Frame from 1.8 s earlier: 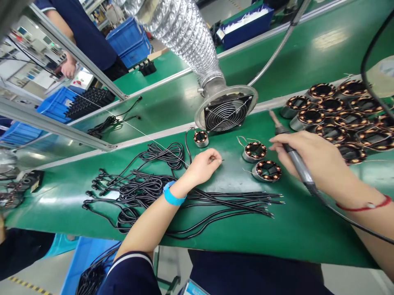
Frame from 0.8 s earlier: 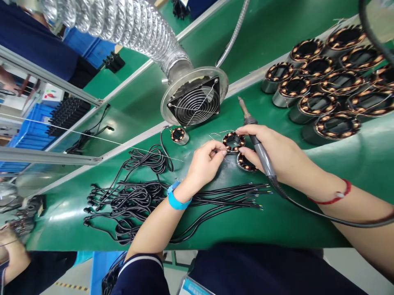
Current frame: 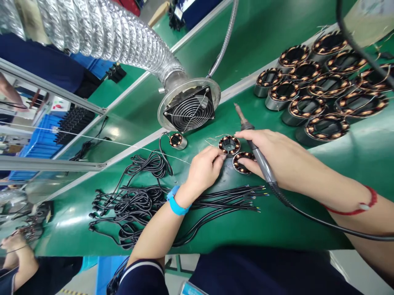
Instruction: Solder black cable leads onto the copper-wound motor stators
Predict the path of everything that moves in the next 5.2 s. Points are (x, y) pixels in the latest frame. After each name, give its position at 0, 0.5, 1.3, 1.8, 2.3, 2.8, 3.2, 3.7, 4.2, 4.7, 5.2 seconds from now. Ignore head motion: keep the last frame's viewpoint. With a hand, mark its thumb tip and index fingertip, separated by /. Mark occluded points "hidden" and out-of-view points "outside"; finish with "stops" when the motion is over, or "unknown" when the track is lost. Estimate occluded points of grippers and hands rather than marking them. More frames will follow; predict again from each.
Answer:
soldering iron: (259, 154) (275, 144) (244, 169) (241, 169) (240, 170) (253, 161) (268, 157) (276, 161) (276, 160) (264, 166) (269, 162)
copper-wound motor stator: (229, 146) (246, 122) (253, 112) stops
copper-wound motor stator: (244, 163) (244, 163) (230, 163) (228, 165) (227, 166) (233, 153) stops
left hand: (222, 156)/(226, 159) (228, 144)/(242, 135) (224, 176)/(220, 178) (218, 163)/(214, 171) (217, 156)/(215, 163) (212, 208)/(215, 206) (205, 189)/(208, 189) (210, 180)/(209, 184) (215, 176)/(209, 174) (238, 168)/(224, 172) (219, 160)/(215, 164)
right hand: (241, 156)/(232, 138) (258, 144)/(248, 125) (230, 168)/(223, 157) (226, 172)/(222, 158) (226, 173)/(219, 160) (233, 165)/(228, 144) (238, 162)/(236, 139) (239, 163)/(244, 141) (236, 162)/(238, 141) (233, 170)/(235, 149) (237, 156)/(230, 138)

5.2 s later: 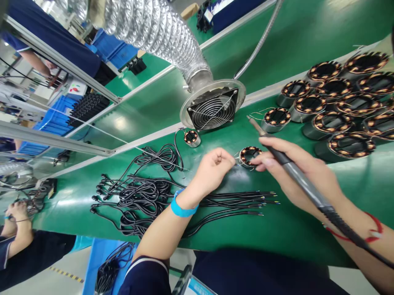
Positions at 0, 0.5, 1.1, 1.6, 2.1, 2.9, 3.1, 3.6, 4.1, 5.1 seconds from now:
soldering iron: (292, 169) (301, 178) (300, 177) (289, 173) (266, 167) (272, 162) (272, 161) (267, 162) (260, 157) (296, 196)
black power cable: (149, 158) (152, 158) (154, 157) (154, 157) (151, 160) (144, 168) (143, 168) (143, 168) (147, 163) (156, 156)
left hand: (237, 162)/(232, 164) (231, 159)/(228, 162) (232, 157)/(229, 161) (232, 157)/(229, 161) (231, 156)/(228, 160) (238, 157)/(231, 161) (242, 160)/(232, 163) (235, 163)/(234, 169) (229, 159)/(230, 164) (231, 159)/(233, 164)
right hand: (259, 159)/(253, 142) (271, 167)/(269, 170) (272, 166)/(270, 168) (259, 166)/(257, 153) (243, 163)/(239, 145) (243, 159)/(246, 138) (244, 159)/(248, 138) (239, 162)/(241, 142) (242, 157)/(235, 141) (270, 184)/(273, 180)

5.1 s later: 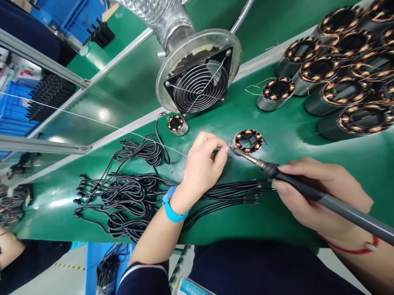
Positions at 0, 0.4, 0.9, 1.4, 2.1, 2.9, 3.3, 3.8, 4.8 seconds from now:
soldering iron: (308, 190) (308, 190) (316, 163) (275, 155) (270, 155) (267, 139) (326, 186) (305, 197) (305, 189)
left hand: (223, 147)/(227, 152) (223, 146)/(227, 152) (223, 145)/(228, 151) (225, 147)/(230, 153) (227, 154)/(233, 156) (225, 147)/(226, 148) (227, 151)/(228, 152) stops
right hand: (273, 176)/(277, 171) (272, 176)/(278, 172) (262, 148)/(255, 125) (245, 151)/(245, 125) (242, 150)/(239, 125) (243, 141)/(241, 116) (282, 170)/(288, 163) (270, 182)/(276, 185) (267, 174)/(273, 156)

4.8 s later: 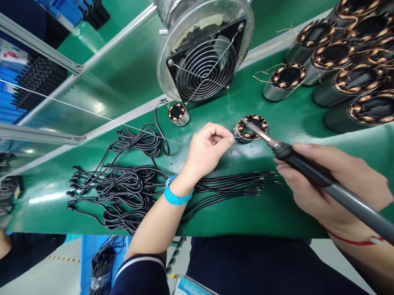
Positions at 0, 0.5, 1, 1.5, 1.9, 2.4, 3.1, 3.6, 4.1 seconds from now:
soldering iron: (320, 176) (268, 140) (278, 147) (278, 147) (284, 141) (263, 152) (287, 136) (329, 161) (292, 153)
copper-wound motor stator: (251, 129) (248, 130) (253, 140) (255, 141) (258, 142) (254, 142) (252, 135) (180, 129) (182, 128)
black power cable: (127, 142) (104, 144) hidden hidden hidden (99, 136) (85, 150) (106, 153) (109, 152)
black power cable: (151, 139) (151, 139) (151, 139) (151, 139) (151, 139) (151, 139) (151, 139) (144, 142) (137, 144)
left hand: (233, 139)/(230, 139) (233, 136)/(227, 131) (241, 135)/(225, 142) (252, 137)/(228, 147) (240, 129)/(230, 144) (239, 132)/(230, 140) (231, 132)/(234, 144) (164, 117)/(164, 112) (176, 124)/(177, 114)
right hand: (275, 164)/(287, 142) (246, 136)/(235, 112) (246, 145)/(240, 120) (246, 146)/(239, 123) (248, 142)/(247, 117) (243, 144)/(232, 133) (258, 128)/(257, 101) (274, 144)/(261, 146) (254, 150)/(244, 156)

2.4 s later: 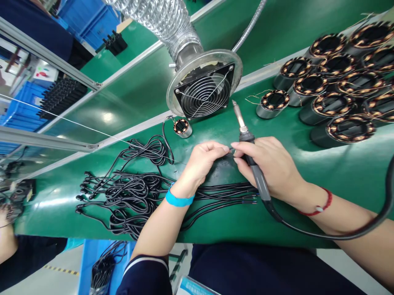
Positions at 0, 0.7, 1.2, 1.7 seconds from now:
soldering iron: (254, 164) (271, 151) (300, 172) (276, 166)
copper-wound motor stator: (245, 155) (242, 150) (184, 141) (186, 140)
black power cable: (135, 152) (122, 160) stops
black power cable: (156, 151) (156, 151) (151, 152) (145, 154)
left hand: (234, 146)/(226, 153) (228, 145)/(230, 156) (171, 131)/(170, 127) (181, 137)/(182, 128)
right hand: (237, 156)/(228, 147) (249, 144)/(245, 123) (259, 158)/(250, 159) (246, 162)/(238, 166)

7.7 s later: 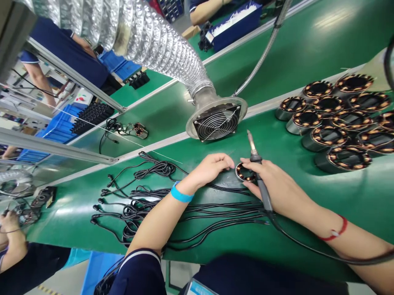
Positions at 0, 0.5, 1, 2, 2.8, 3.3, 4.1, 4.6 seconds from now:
soldering iron: (260, 179) (263, 178) (262, 180) (269, 178) (292, 182) (283, 183) (312, 180) (305, 183)
copper-wound motor stator: (246, 172) (249, 172) (249, 173) (253, 168) (256, 164) stops
left hand: (233, 164)/(234, 168) (231, 178)/(227, 182) (223, 174)/(226, 179) (249, 182)/(246, 185) (248, 187)/(238, 187) (249, 178)/(239, 193) (239, 161)/(237, 164) (238, 160)/(236, 164)
right hand: (245, 177)/(240, 167) (247, 177)/(242, 166) (246, 178)/(242, 165) (255, 174)/(246, 159) (259, 178)/(262, 161) (254, 180)/(257, 163) (286, 172)/(278, 173) (283, 175)/(275, 174)

